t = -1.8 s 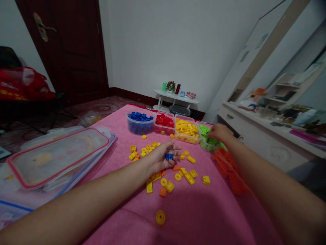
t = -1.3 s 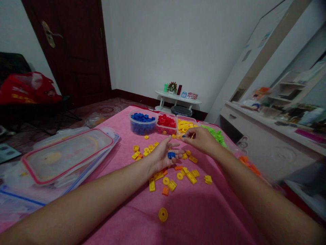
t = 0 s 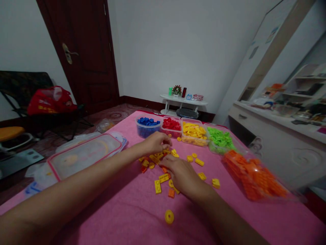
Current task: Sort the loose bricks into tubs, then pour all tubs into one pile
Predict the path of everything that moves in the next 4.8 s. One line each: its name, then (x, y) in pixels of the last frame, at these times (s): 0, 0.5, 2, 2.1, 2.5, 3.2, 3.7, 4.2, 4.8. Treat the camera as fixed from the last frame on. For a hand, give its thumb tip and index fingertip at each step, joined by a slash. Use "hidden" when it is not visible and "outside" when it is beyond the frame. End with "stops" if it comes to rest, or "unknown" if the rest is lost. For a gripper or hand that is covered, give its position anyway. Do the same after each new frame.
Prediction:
handful of orange bricks: (165, 169) (168, 170) (183, 163) (186, 163) (221, 142) hidden hidden hidden hidden
small orange brick: (171, 193) (171, 193) (171, 193) (171, 193) (171, 193) (171, 193) (171, 193) (169, 228) (177, 178)
left hand: (169, 146)/(172, 148) (169, 159)/(170, 160) (187, 158)/(193, 158) (186, 158)/(194, 152) (180, 153)/(186, 147) (150, 156)/(152, 155) (146, 176)/(152, 170) (139, 160)/(146, 158) (145, 157)/(148, 155)
right hand: (170, 171)/(157, 167) (173, 170)/(168, 169) (181, 152)/(175, 157) (182, 150)/(177, 156) (216, 131)/(216, 134) (213, 145)/(209, 145) (173, 200)/(168, 190) (172, 232)/(162, 227) (176, 179)/(177, 183)

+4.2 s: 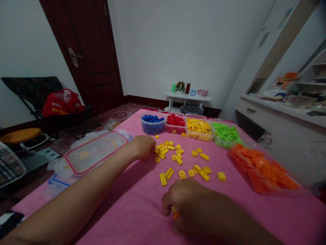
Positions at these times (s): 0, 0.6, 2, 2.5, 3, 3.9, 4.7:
small orange brick: (176, 215) (182, 171) (186, 152) (192, 166) hidden hidden hidden
left hand: (145, 154)/(152, 153) (151, 152)/(154, 150) (183, 149)/(192, 151) (191, 160)/(205, 150) (187, 161)/(195, 155) (192, 181)/(196, 178) (188, 163)/(189, 158)
right hand: (179, 219)/(169, 214) (182, 171)/(182, 175) (186, 143)/(179, 149) (196, 144)/(192, 149) (250, 129)/(247, 133) (208, 153)/(206, 150) (187, 129)/(188, 129)

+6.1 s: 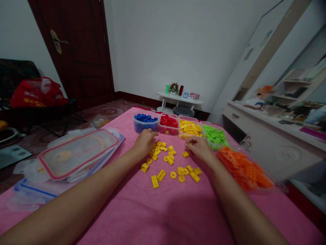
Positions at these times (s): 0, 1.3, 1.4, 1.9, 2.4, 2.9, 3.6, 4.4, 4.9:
handful of yellow bricks: hidden (172, 154) (171, 152) (174, 151) (191, 124) hidden hidden hidden hidden
handful of yellow bricks: hidden hidden hidden hidden (191, 171) (191, 171) (196, 162) (190, 162) (182, 158)
left hand: (155, 139)/(159, 137) (156, 146)/(159, 143) (161, 148)/(164, 148) (172, 147)/(178, 140) (176, 154)/(181, 149) (186, 187)/(190, 181) (175, 175)/(177, 171) (174, 157)/(177, 152) (179, 153)/(187, 146)
right hand: (186, 147)/(186, 146) (174, 138)/(167, 144) (174, 138)/(167, 144) (173, 138)/(167, 143) (201, 109)/(191, 114) (181, 153)/(182, 149) (195, 168)/(192, 163) (186, 165)/(187, 163) (179, 146)/(173, 151)

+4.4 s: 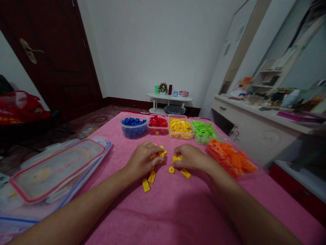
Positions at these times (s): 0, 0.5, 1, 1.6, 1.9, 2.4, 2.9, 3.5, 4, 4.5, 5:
handful of yellow bricks: (177, 159) (165, 157) (179, 139) hidden hidden hidden hidden hidden hidden hidden hidden
left hand: (163, 157)/(165, 152) (165, 153)/(171, 145) (159, 146)/(164, 139) (161, 151)/(162, 145) (164, 162)/(165, 149) (164, 162)/(167, 150) (165, 162)/(167, 150) (165, 162)/(166, 151) (164, 161)/(167, 152) (165, 160)/(167, 156) (156, 144)/(159, 141)
right hand: (175, 163)/(177, 161) (165, 146)/(160, 152) (182, 132)/(176, 133) (185, 116)/(182, 118) (183, 128)/(181, 127) (182, 122)/(178, 119) (181, 123)/(182, 124) (171, 119)/(175, 121) (213, 137)/(212, 136) (189, 178)/(187, 166) (160, 156)/(160, 150)

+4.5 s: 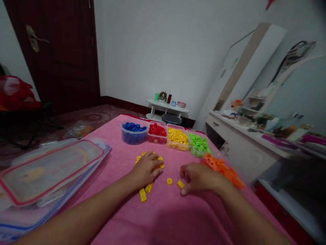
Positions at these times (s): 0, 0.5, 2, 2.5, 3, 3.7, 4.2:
handful of yellow bricks: hidden (159, 162) (167, 162) (163, 167) hidden hidden hidden
handful of yellow bricks: hidden hidden hidden hidden (150, 176) (158, 170) (148, 169)
left hand: (164, 170)/(165, 166) (157, 153)/(160, 150) (141, 162)/(143, 162) (161, 153)/(166, 153) (146, 155)/(149, 150) (135, 177)/(135, 173) (138, 176)/(141, 175)
right hand: (186, 190)/(184, 178) (159, 165)/(158, 159) (164, 153)/(164, 159) (163, 154)/(159, 159) (183, 119)/(181, 124) (164, 178)/(159, 173) (153, 172)/(145, 166)

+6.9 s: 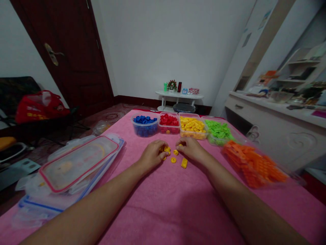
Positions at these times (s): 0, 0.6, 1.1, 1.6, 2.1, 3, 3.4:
handful of yellow bricks: (175, 152) (181, 143) (179, 145) (184, 148) (182, 148) (192, 113) hidden
left hand: (169, 153)/(169, 149) (163, 144)/(166, 142) (167, 141)/(174, 136) (157, 154)/(162, 151) (166, 142)/(169, 138) (161, 142)/(163, 142) (153, 134)/(159, 137)
right hand: (179, 148)/(176, 149) (179, 143)/(181, 146) (179, 141)/(173, 138) (177, 139)/(175, 139) (174, 140)/(174, 146) (196, 96)/(195, 107) (176, 127)/(176, 128)

